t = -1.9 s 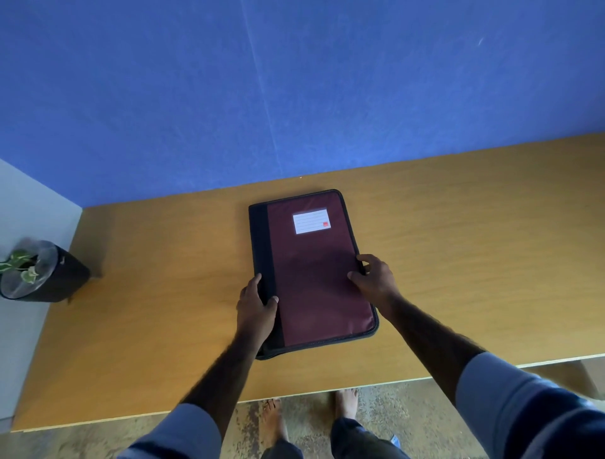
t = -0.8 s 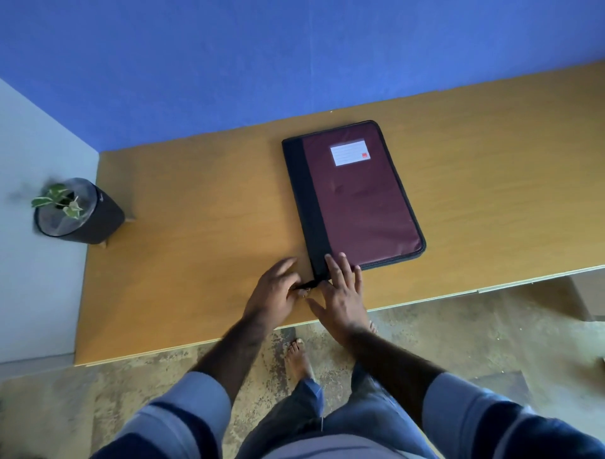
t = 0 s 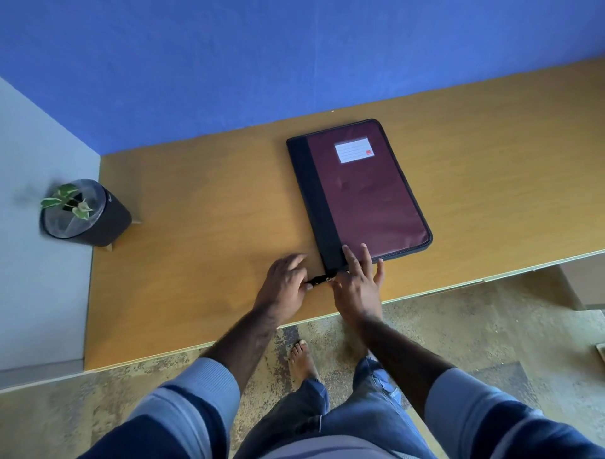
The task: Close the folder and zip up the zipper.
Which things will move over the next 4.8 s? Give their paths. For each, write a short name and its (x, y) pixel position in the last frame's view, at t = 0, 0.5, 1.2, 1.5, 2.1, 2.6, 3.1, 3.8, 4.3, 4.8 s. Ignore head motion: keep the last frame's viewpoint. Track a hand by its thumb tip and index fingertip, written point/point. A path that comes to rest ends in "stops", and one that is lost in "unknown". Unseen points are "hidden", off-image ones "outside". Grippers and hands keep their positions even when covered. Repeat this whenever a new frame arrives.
left hand: (308, 289)/(301, 286) (306, 285)/(301, 285) (298, 280)/(296, 284) (379, 258)/(352, 227) (436, 244)/(406, 208) (434, 241)/(412, 209) (430, 242)/(412, 212) (426, 239)/(415, 217) (423, 238)/(412, 213) (423, 239)/(410, 226)
right hand: (338, 286)/(341, 291) (377, 270)/(378, 277) (438, 250)/(436, 256) (435, 249)/(436, 255) (439, 245)/(437, 253) (436, 245)/(435, 251) (432, 226)/(434, 231) (430, 217)/(427, 217) (427, 211)/(423, 210) (439, 221)/(438, 226)

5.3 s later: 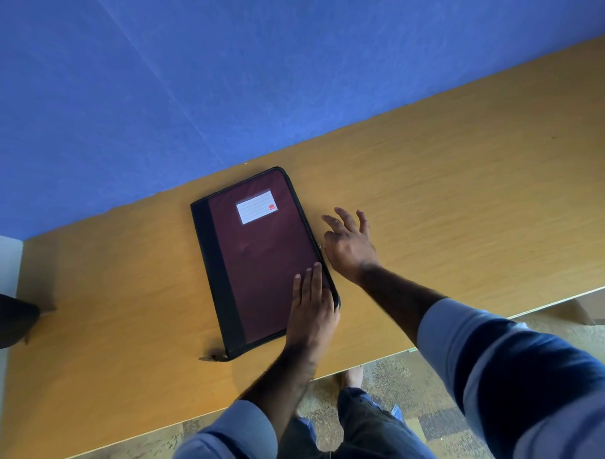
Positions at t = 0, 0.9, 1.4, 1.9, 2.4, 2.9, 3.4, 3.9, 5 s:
maroon zippered folder with black trim: (265, 259) (265, 260) (276, 264) (278, 264) (277, 264) (277, 264) (278, 264) (278, 265) (272, 267)
left hand: (331, 314)/(316, 292) (267, 180)/(256, 178) (281, 186)/(277, 184) (301, 169)/(295, 174) (301, 168)/(290, 172) (278, 173)/(275, 176) (236, 180)/(240, 185) (209, 192)/(210, 190) (220, 287)/(214, 278)
right hand: (329, 246)/(332, 247) (325, 228)/(326, 228) (321, 176)/(318, 176) (306, 168)/(303, 170) (309, 173)/(303, 173) (306, 181)/(310, 183) (307, 179)/(310, 182) (308, 181)/(311, 184) (321, 271)/(336, 257)

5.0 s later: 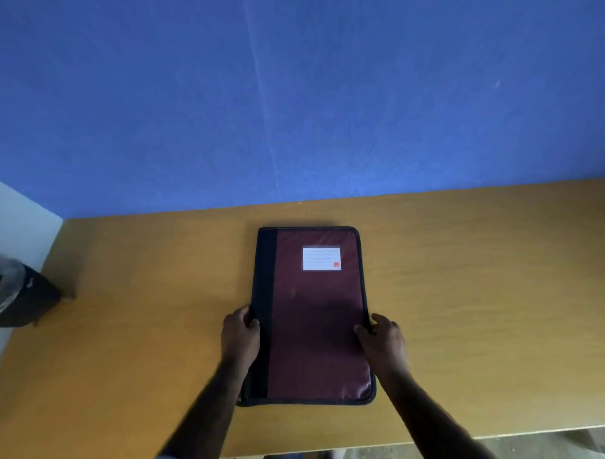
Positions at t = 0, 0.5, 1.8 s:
maroon zippered folder with black trim: (308, 310) (308, 310) (313, 276)
left hand: (254, 319)/(247, 307) (252, 315)/(253, 300) (258, 281)/(258, 267)
right hand: (357, 328)/(371, 316) (360, 319)/(363, 300) (361, 277)/(357, 264)

